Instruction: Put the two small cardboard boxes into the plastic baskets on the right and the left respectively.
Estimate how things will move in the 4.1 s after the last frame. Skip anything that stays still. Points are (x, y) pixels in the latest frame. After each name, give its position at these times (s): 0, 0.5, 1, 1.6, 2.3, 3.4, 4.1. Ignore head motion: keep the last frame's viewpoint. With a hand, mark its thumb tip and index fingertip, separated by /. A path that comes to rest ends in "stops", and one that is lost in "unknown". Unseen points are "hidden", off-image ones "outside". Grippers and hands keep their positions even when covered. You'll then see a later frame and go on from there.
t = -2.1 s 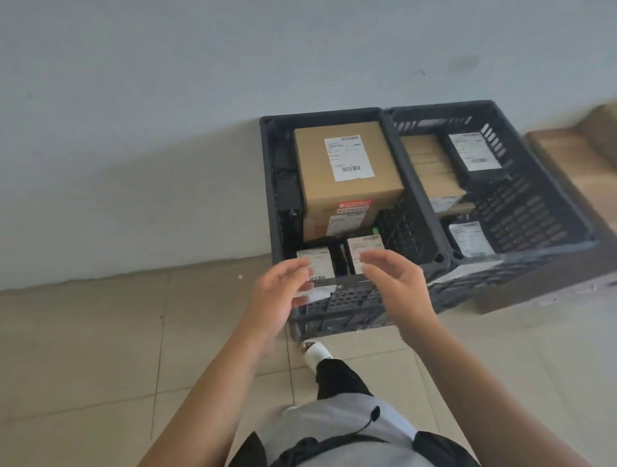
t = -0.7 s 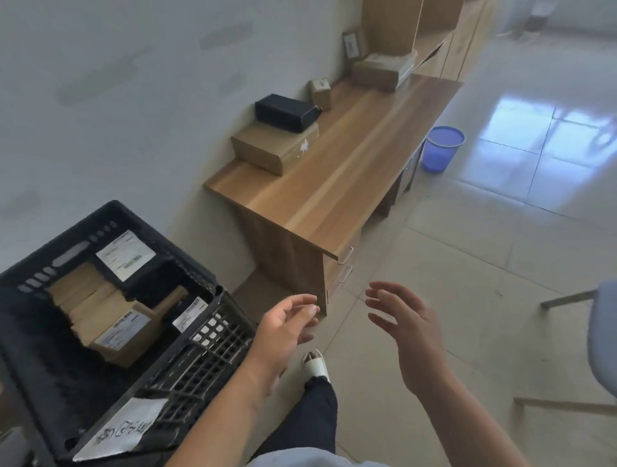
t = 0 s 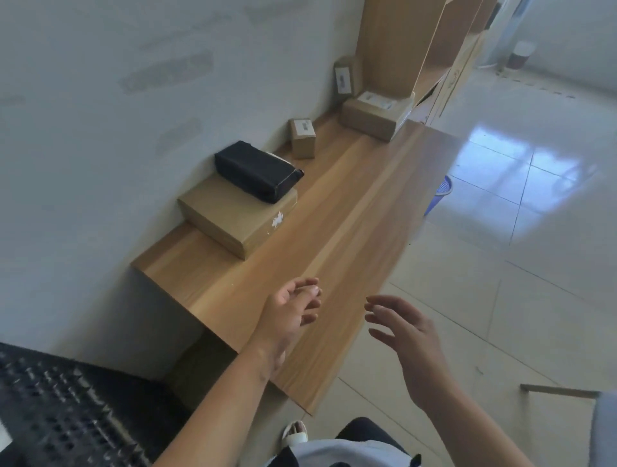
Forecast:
black plastic mailer parcel: (257, 170) (257, 170) (256, 167) (262, 208) (256, 364) (301, 446) (292, 378)
left hand: (313, 286)/(318, 284) (286, 225)/(288, 223) (276, 234)/(277, 230) (242, 259)/(236, 260) (256, 429)/(239, 393) outside (313, 451)/(271, 418)
right hand: (375, 310)/(364, 304) (284, 192)/(297, 169) (269, 189)/(265, 167) (308, 204)/(272, 231) (316, 361)/(278, 398) (377, 404)/(324, 393) (356, 347)/(309, 338)

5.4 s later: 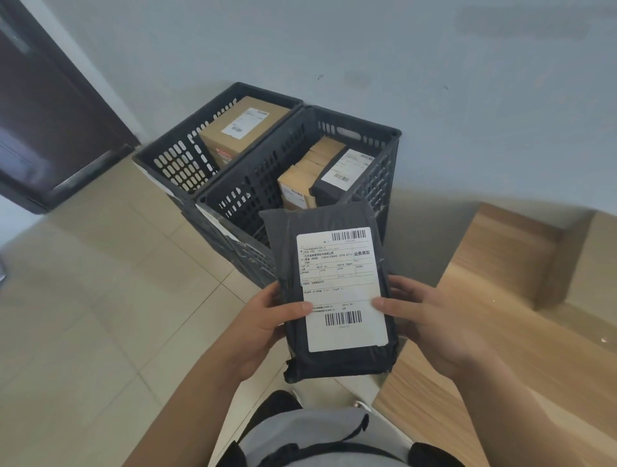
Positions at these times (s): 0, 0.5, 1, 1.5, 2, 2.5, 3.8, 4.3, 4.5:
black plastic mailer parcel: (333, 291) (281, 243) (201, 206) (231, 177) (301, 153) (314, 154) stops
left hand: (311, 304)/(307, 281) (253, 247)/(261, 237) (173, 205)/(185, 199) (202, 162)/(212, 167) (222, 173)/(227, 170) (232, 167)/(239, 165) (225, 225)/(231, 225) (320, 405)/(330, 418) (389, 466)/outside
right hand: (372, 305)/(366, 280) (296, 252)/(308, 237) (194, 227)/(220, 225) (222, 201)/(237, 195) (295, 166)/(302, 165) (289, 172)/(304, 147) (237, 264)/(246, 255) outside outside

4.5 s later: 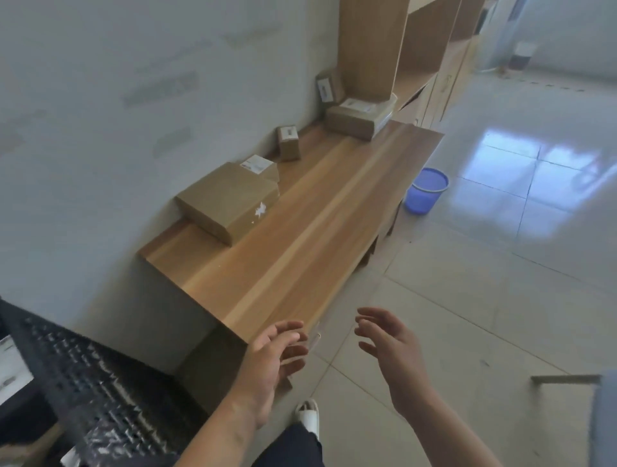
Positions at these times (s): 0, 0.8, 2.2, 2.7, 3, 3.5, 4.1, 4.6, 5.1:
small cardboard box with label: (260, 168) (260, 168) (298, 147) (348, 156) (335, 157) (322, 167) (342, 166) (347, 161) (365, 162)
left hand: (296, 337)/(303, 330) (287, 172)/(287, 167) (309, 156)/(288, 128) (360, 166)/(338, 108) (348, 168)/(300, 120) (344, 192)/(291, 177) (356, 214)/(291, 176) (362, 208)/(293, 173) (380, 198)/(320, 166)
right hand: (361, 325)/(355, 315) (362, 186)/(358, 186) (345, 142)/(341, 146) (340, 136)/(328, 161) (352, 129)/(324, 152) (356, 159)/(313, 156) (393, 136)/(342, 123) (395, 133)/(350, 118) (407, 135)/(369, 132)

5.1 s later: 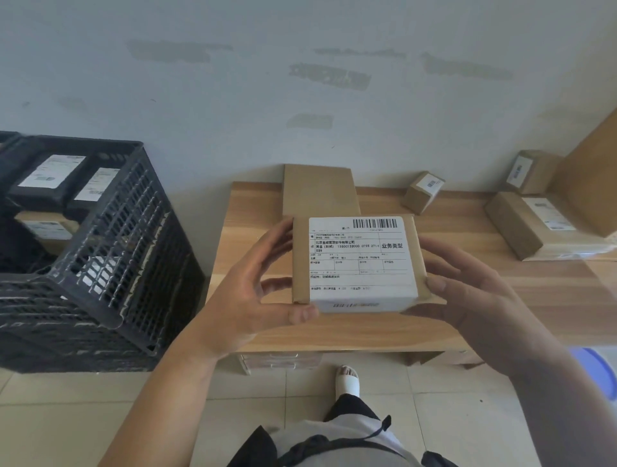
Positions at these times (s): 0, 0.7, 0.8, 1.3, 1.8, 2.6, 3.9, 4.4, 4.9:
small cardboard box with label: (358, 264) (290, 273) (287, 286) (208, 395) outside outside (11, 247) (50, 252) (55, 254)
left hand: (316, 314)/(306, 226) (276, 306)/(235, 253) (278, 324)/(223, 274) outside/(132, 428) outside outside outside outside outside
right hand: (430, 283)/(405, 239) (341, 245)/(311, 234) (333, 252)/(302, 243) (246, 333)/(214, 333) outside outside outside/(29, 233) (54, 269)/(58, 244) (63, 275)/(55, 248)

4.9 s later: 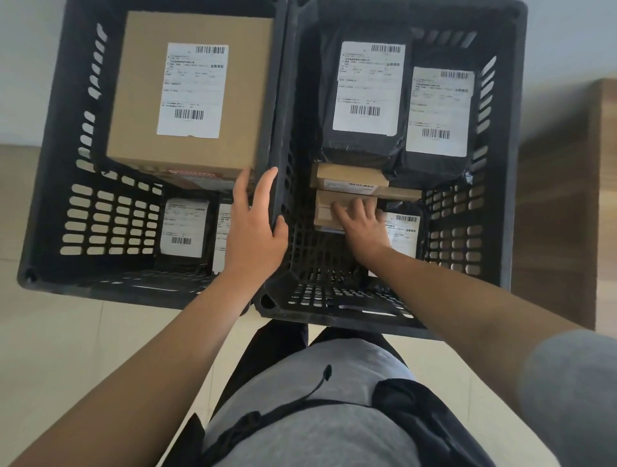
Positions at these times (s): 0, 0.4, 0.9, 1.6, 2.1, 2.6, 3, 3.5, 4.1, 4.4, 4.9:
small cardboard box with label: (339, 211) (335, 216) (354, 225) (359, 221) (356, 226) (361, 231) stops
left hand: (281, 214)/(274, 167) (280, 215)/(275, 167) (281, 217)/(274, 170) (280, 216)/(272, 167) (284, 221)/(276, 168) (342, 243)/(356, 236) (500, 383)/(532, 391) outside outside outside outside
right hand: (359, 244)/(337, 202) (344, 242)/(347, 200) (331, 239)/(381, 219) (336, 226)/(385, 219) (351, 213)/(398, 212) (419, 310)/(414, 302) (560, 405)/(561, 398) outside outside outside outside

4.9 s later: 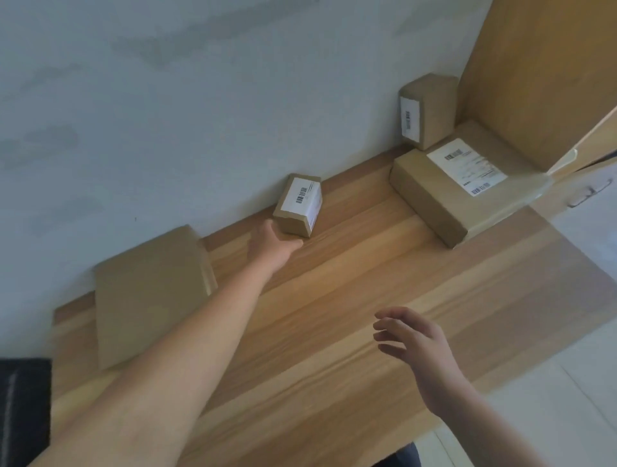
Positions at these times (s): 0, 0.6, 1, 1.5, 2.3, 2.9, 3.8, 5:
small cardboard box with label: (298, 205) (305, 212) (304, 231) (222, 332) outside outside outside hidden
left hand: (302, 241)/(274, 222) (310, 226)/(289, 213) (305, 275)/(305, 257) (175, 447)/(189, 348) outside outside outside unknown
right hand: (382, 320)/(375, 317) (406, 286)/(400, 286) (340, 280)/(347, 246) (240, 394)/(262, 309) outside outside outside unknown

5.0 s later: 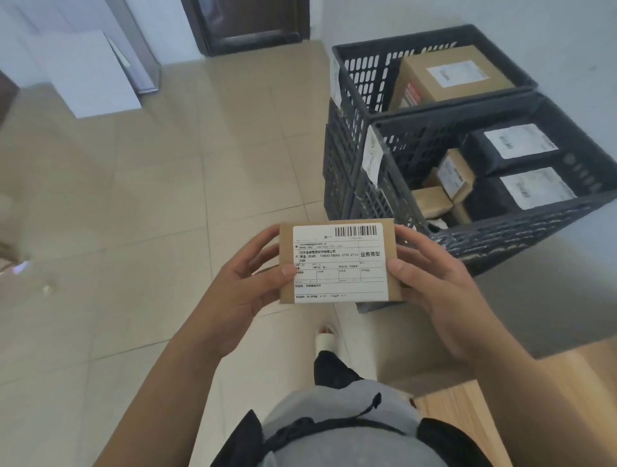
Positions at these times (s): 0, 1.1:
small cardboard box with label: (338, 262) (286, 92)
left hand: (296, 273)/(290, 229) (262, 72)/(286, 65)
right hand: (391, 261)/(385, 224) (316, 94)/(320, 95)

